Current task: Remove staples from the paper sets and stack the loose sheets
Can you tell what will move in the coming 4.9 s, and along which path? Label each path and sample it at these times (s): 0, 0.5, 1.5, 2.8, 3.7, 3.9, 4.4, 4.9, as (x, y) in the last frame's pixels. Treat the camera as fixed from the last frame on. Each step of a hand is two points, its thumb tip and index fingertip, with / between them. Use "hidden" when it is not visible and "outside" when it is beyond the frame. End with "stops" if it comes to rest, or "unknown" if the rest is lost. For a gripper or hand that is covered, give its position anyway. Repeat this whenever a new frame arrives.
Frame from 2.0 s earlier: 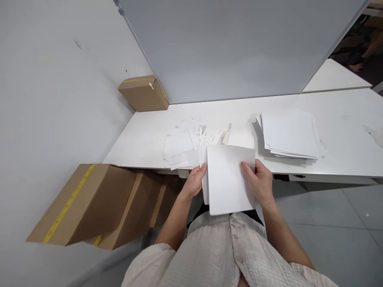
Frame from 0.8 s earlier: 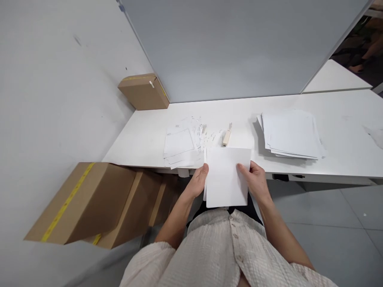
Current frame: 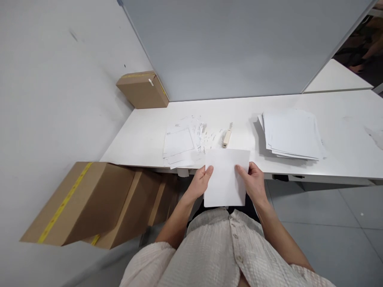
blank white paper set: (226, 178) (224, 174) (239, 168) (303, 126) (292, 133) stops
paper set with dark header stripe: (178, 142) (178, 142) (178, 142) (178, 142) (206, 155) (216, 171) (224, 173) (218, 170)
left hand: (214, 167)/(219, 166) (210, 163)/(215, 160) (218, 148)/(224, 140) (201, 151)/(195, 143) (209, 173)/(211, 175) (223, 193)/(220, 193) (200, 166)/(205, 166) (199, 160)/(204, 157)
right hand: (238, 167)/(240, 168) (237, 173)/(237, 173) (248, 171)/(248, 172) (321, 130)/(324, 131) (230, 161)/(220, 167) (226, 172)/(226, 168) (241, 174)/(235, 176) (251, 165)/(244, 161)

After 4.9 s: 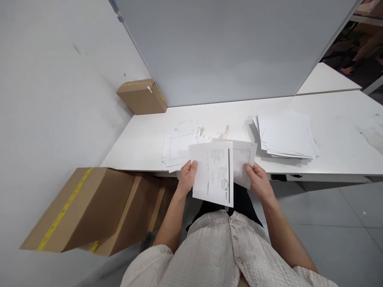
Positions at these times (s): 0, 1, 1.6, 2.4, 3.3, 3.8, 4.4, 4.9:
paper set with dark header stripe: (214, 171) (221, 155) (222, 155) (224, 150) (235, 180) (232, 170) (232, 170) (276, 156)
left hand: (196, 162)/(201, 159) (204, 153)/(204, 153) (202, 151)/(205, 152) (205, 147)/(207, 145) (217, 160)/(218, 159) (215, 151)/(222, 143) stops
right hand: (246, 165)/(241, 161) (238, 156)/(237, 154) (237, 154)/(235, 151) (237, 149)/(237, 147) (247, 177)/(245, 176) (244, 167)/(243, 168) (243, 166)/(244, 168) (291, 157)/(291, 158)

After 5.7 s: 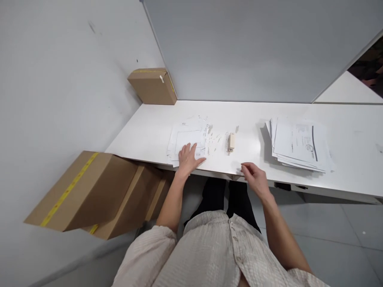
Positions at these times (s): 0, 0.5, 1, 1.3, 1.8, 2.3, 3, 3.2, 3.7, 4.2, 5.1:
sheet with rectangular outline: (189, 140) (188, 144) (213, 171) (222, 182) (222, 182) (223, 181) (224, 182) (233, 183) hidden hidden hidden
printed form paper: hidden hidden (189, 140) (189, 140) (190, 139) (188, 139) (201, 152) (215, 174) (224, 182) (235, 155) (235, 153)
left hand: (205, 158)/(197, 144) (191, 154)/(193, 156) (225, 198)/(228, 199) (201, 155)/(194, 147) (194, 153)/(197, 158) (185, 151)/(186, 154) (213, 171)/(210, 176) (232, 194)/(227, 195) (220, 183)/(215, 184) (211, 158)/(215, 154) (215, 153)/(216, 154)
right hand: (243, 167)/(241, 166) (240, 168)/(238, 169) (224, 176)/(219, 176) (232, 183)/(228, 181) (233, 182)/(228, 179) (233, 182)/(229, 178) (234, 180)/(229, 178) (235, 178)/(229, 179) (233, 184)/(229, 179) (246, 165)/(242, 159) (243, 159)/(241, 153)

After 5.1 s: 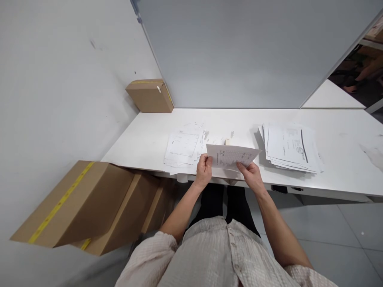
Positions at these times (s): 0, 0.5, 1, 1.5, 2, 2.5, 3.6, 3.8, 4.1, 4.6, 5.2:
printed form paper: (230, 157) (230, 160) (239, 182) (241, 177) (242, 177) (241, 178) (291, 146) stops
mostly blank white sheet: (184, 144) (184, 144) (184, 144) (184, 144) (184, 144) (184, 144) (184, 144) (184, 144) (184, 144) (186, 146) (196, 204)
left hand: (211, 158)/(212, 159) (210, 162)/(211, 164) (218, 159)/(221, 154) (219, 156)/(228, 150) (218, 157)/(228, 151) (218, 158)/(228, 151) (214, 157)/(219, 151) (196, 161)/(190, 153) (191, 166)/(190, 161) (181, 159)/(183, 156) (197, 195)/(201, 194)
right hand: (238, 163)/(236, 157) (241, 169)/(238, 164) (249, 181)/(246, 178) (250, 177)/(249, 175) (251, 177)/(250, 175) (251, 178)/(250, 176) (267, 159)/(266, 158) (233, 172)/(232, 171) (234, 172)/(232, 172) (234, 172)/(232, 172) (214, 201)/(211, 204)

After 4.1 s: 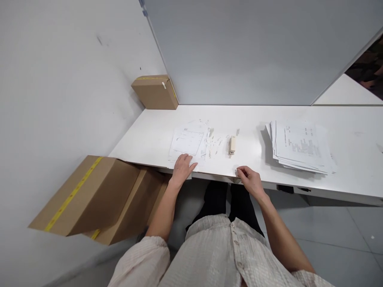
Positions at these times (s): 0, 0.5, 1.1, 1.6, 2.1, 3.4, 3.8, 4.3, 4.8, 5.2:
mostly blank white sheet: (187, 143) (191, 143) (202, 203) (233, 186) (234, 185) (243, 207) (244, 214) hidden hidden hidden
paper with printed table: hidden hidden (187, 143) (187, 143) (187, 143) (231, 179) (236, 184) (239, 176) (240, 162) (242, 162)
left hand: (195, 163)/(194, 158) (186, 156)/(188, 153) (202, 192)/(207, 191) (190, 162)/(195, 156) (187, 159)/(193, 154) (234, 201)/(237, 200) (236, 202)/(232, 199) (219, 162)/(222, 166) (223, 154)/(225, 155) (223, 152)/(224, 158)
right hand: (239, 170)/(237, 170) (239, 170)/(237, 170) (219, 199)/(216, 202) (244, 185)/(247, 186) (246, 187)/(245, 184) (246, 184)/(242, 182) (246, 187)/(243, 183) (251, 180)/(247, 174) (252, 162)/(251, 155) (255, 166)/(252, 160)

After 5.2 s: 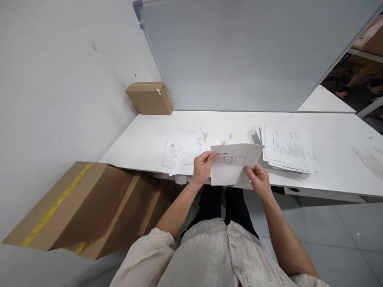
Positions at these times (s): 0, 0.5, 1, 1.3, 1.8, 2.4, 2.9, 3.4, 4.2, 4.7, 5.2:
paper with printed table: (233, 163) (234, 185) (239, 183) (238, 179) (237, 176) (241, 184) (290, 147) (286, 147) stops
sheet with round stamp: (180, 148) (180, 148) (180, 148) (180, 148) (180, 148) (180, 148) (180, 148) (180, 148) (212, 182) (221, 198) (215, 188)
left hand: (216, 154)/(217, 161) (218, 158)/(217, 159) (217, 157)/(220, 153) (218, 157)/(224, 150) (217, 158)/(226, 152) (217, 159)/(226, 150) (216, 162)/(222, 154) (193, 165)/(190, 159) (199, 197)/(207, 197) (192, 165)/(193, 164) (182, 156)/(184, 153)
right hand: (247, 168)/(244, 163) (246, 186)/(244, 182) (249, 184)/(248, 183) (249, 180)/(248, 179) (249, 178)/(247, 177) (253, 185)/(251, 184) (310, 144)/(315, 149) (250, 169)/(250, 165) (216, 192)/(212, 181) (233, 194)/(231, 196) (232, 192)/(227, 191)

